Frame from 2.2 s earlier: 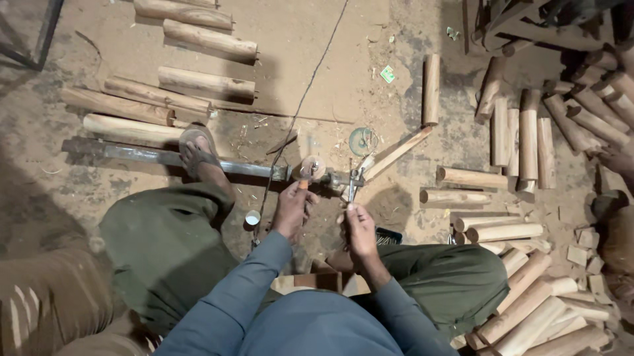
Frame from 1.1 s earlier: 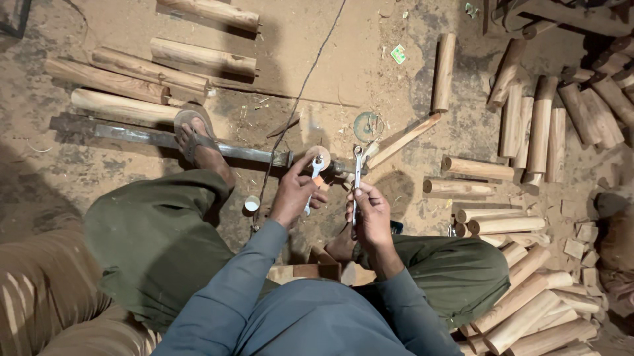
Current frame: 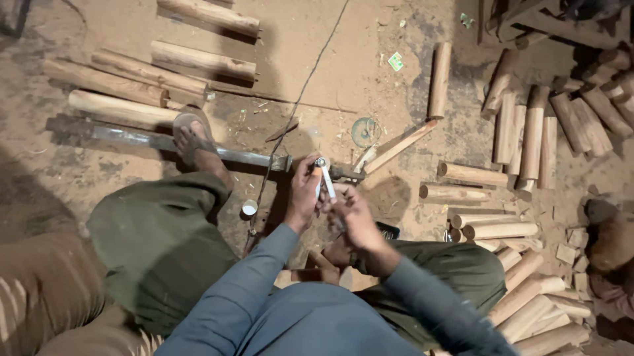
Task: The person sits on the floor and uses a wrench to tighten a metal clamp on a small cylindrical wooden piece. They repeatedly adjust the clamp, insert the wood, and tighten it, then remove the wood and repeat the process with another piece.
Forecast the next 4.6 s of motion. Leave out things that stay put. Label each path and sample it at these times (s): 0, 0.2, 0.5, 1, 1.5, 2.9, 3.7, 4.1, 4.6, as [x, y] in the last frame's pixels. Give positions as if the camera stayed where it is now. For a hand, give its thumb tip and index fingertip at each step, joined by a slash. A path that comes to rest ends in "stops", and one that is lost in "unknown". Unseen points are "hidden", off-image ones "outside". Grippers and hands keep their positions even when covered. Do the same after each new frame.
long silver ring wrench: [331, 195] [339, 193] [351, 190] [350, 191] [344, 195] [346, 182] [343, 179] [345, 178] [333, 178]
short silver open-end wrench: [319, 188] [318, 186] [320, 188] [318, 190] [320, 188] [327, 248] [319, 265] [315, 268] [315, 268]
metal bolt with nuts: [321, 162] [325, 161] [323, 163] [322, 163] [319, 161] [332, 149] [325, 150] [324, 148] [315, 143]
left hand: [320, 168]/[321, 156] [316, 167]/[320, 158] [310, 165]/[314, 173] [330, 182]/[342, 181] [335, 177]/[338, 185] [333, 247]/[330, 239] [316, 271]/[317, 260] [323, 255]/[315, 234] [334, 148]/[313, 129]
right hand: [335, 199]/[330, 186] [343, 195]/[336, 189] [350, 188]/[344, 186] [362, 202]/[358, 198] [356, 204]/[358, 205] [351, 196]/[349, 192] [350, 192]/[349, 188] [355, 190]/[356, 181] [337, 207]/[332, 204]

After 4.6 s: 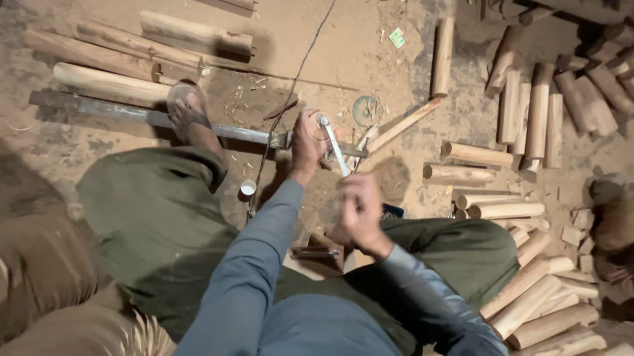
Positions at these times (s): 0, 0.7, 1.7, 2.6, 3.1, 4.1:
long silver ring wrench: [340, 160] [372, 112] [367, 161] [381, 148] [347, 156] [353, 156]
metal bolt with nuts: [324, 122] [334, 129] [339, 128] [344, 127] [336, 121] [342, 122]
left hand: [337, 132]/[316, 111] [340, 136]/[322, 114] [345, 139]/[330, 116] [346, 135]/[329, 112] [350, 135]/[333, 113] [353, 133]/[336, 111]
right hand: [343, 190]/[338, 188] [401, 80]/[384, 73] [391, 189]/[398, 170] [409, 156]/[411, 163] [332, 205]/[326, 188] [359, 194]/[356, 169]

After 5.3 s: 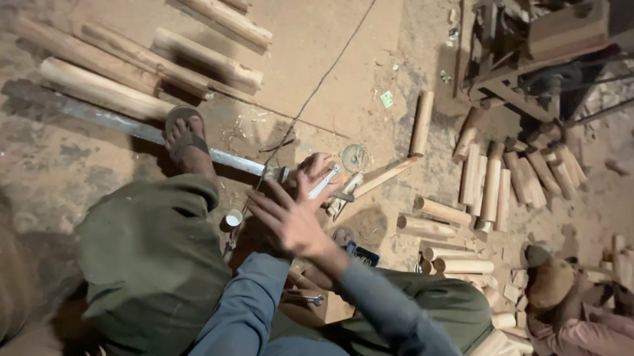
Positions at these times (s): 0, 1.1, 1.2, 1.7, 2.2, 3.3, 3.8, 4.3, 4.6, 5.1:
long silver ring wrench: [310, 197] [303, 199] [284, 179] [362, 176] [337, 203] [326, 208] [327, 133] [334, 205] [287, 177] [327, 135]
metal bolt with nuts: [336, 169] [324, 171] [321, 169] [324, 164] [331, 166] [331, 171] [329, 173] [330, 168] [322, 170] [324, 174]
right hand: [271, 220]/[257, 199] [265, 229]/[247, 212] [237, 188]/[220, 170] [403, 175]/[384, 168] [326, 244]/[319, 239] [309, 247]/[302, 232] [312, 85]/[306, 84] [332, 244]/[325, 229] [235, 186]/[223, 173] [321, 81]/[317, 88]

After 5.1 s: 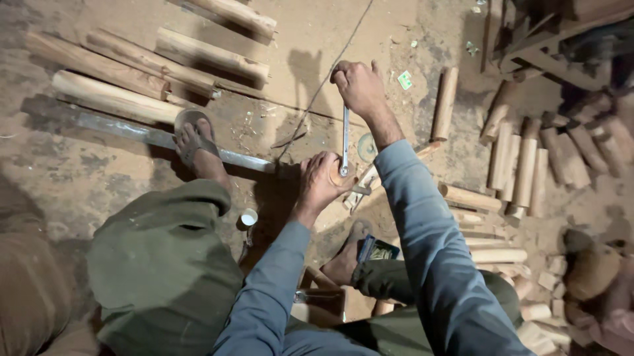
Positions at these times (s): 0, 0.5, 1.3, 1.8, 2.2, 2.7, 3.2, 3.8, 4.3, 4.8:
long silver ring wrench: [346, 131] [346, 129] [354, 276] [365, 210] [337, 260] [332, 246] [333, 250] [347, 230] [320, 219] [307, 208]
short silver open-end wrench: [317, 296] [317, 296] [317, 296] [325, 280] [329, 240] [336, 200] [335, 205] [340, 203] stops
left hand: [355, 182]/[340, 162] [359, 189]/[346, 172] [312, 268]/[307, 252] [317, 288]/[309, 276] [322, 241]/[318, 227] [319, 211]/[317, 207] [334, 200]/[338, 204] [314, 183]/[340, 205] [314, 180]/[339, 204] [316, 182]/[345, 211]
right hand: [340, 75]/[336, 82] [339, 173]/[344, 163] [326, 287]/[332, 273] [350, 231]/[350, 233] [334, 256]/[328, 258] [330, 213]/[322, 223] [336, 221]/[340, 221] [356, 230]/[330, 235] [320, 216]/[310, 220] [313, 207]/[298, 208]

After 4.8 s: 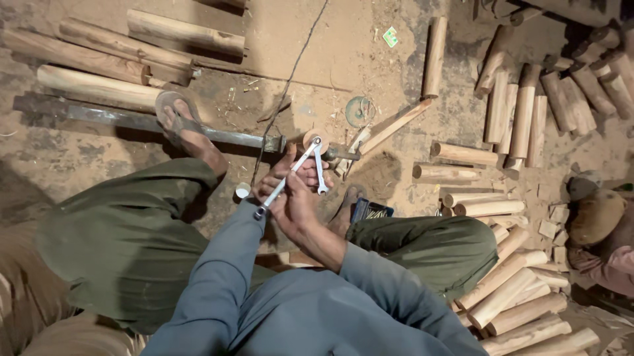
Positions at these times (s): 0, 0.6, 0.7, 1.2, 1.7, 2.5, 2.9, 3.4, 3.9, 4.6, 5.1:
long silver ring wrench: [288, 177] [288, 190] [294, 189] [346, 173] [340, 164] [352, 183] [342, 190] [323, 200] [297, 185] [364, 146] [353, 186]
short silver open-end wrench: [319, 168] [320, 175] [324, 177] [315, 171] [305, 172] [313, 176] [318, 172] [306, 169] [305, 168] [307, 170] [320, 167]
metal bolt with nuts: [317, 140] [318, 153] [324, 152] [313, 145] [304, 144] [316, 146] [320, 149] [315, 148] [316, 145] [318, 144] [321, 137]
left hand: [294, 149]/[331, 175] [310, 163]/[323, 180] [317, 167]/[325, 179] [330, 162]/[323, 172] [327, 164]/[313, 177] [331, 169]/[323, 174] [335, 165]/[336, 176] [297, 138]/[316, 162] [298, 138]/[305, 170] [308, 145]/[311, 165] [320, 144]/[322, 160]
right hand: [295, 175]/[280, 178] [301, 180]/[280, 191] [303, 178]/[284, 191] [346, 181]/[342, 172] [349, 165]/[345, 157] [356, 174]/[345, 181] [348, 180]/[336, 183] [327, 183]/[320, 186] [308, 169]/[295, 168] [355, 133]/[365, 139] [355, 182]/[349, 190]

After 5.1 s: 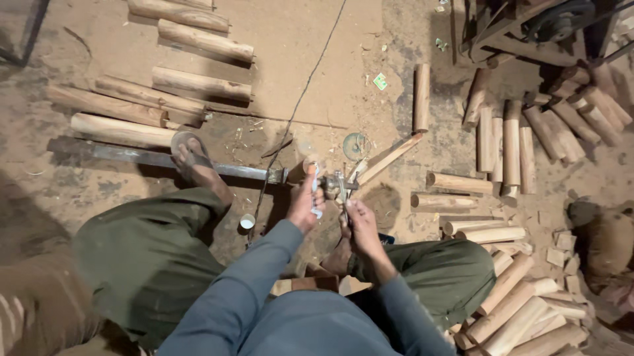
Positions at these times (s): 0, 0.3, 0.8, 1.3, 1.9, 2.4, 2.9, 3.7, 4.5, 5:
long silver ring wrench: [347, 208] [367, 212] [356, 214] [264, 219] [281, 224] [281, 226] [278, 227] [273, 234] [279, 220] [281, 221]
short silver open-end wrench: [315, 193] [325, 178] [329, 177] [246, 205] [273, 204] [276, 206] [273, 206] [268, 213] [274, 194] [276, 197]
left hand: [313, 172]/[316, 187] [327, 157]/[335, 166] [345, 168]/[353, 170] [259, 194]/[260, 205] [277, 187]/[277, 206] [282, 188]/[283, 203] [280, 188]/[281, 204] [272, 195]/[275, 208] [277, 177]/[283, 191] [276, 176]/[285, 188]
right hand: [348, 204]/[344, 212] [368, 211]/[365, 214] [356, 210]/[352, 212] [303, 181]/[311, 178] [300, 178]/[302, 169] [298, 177]/[301, 169] [296, 177]/[297, 168] [297, 177]/[303, 171] stops

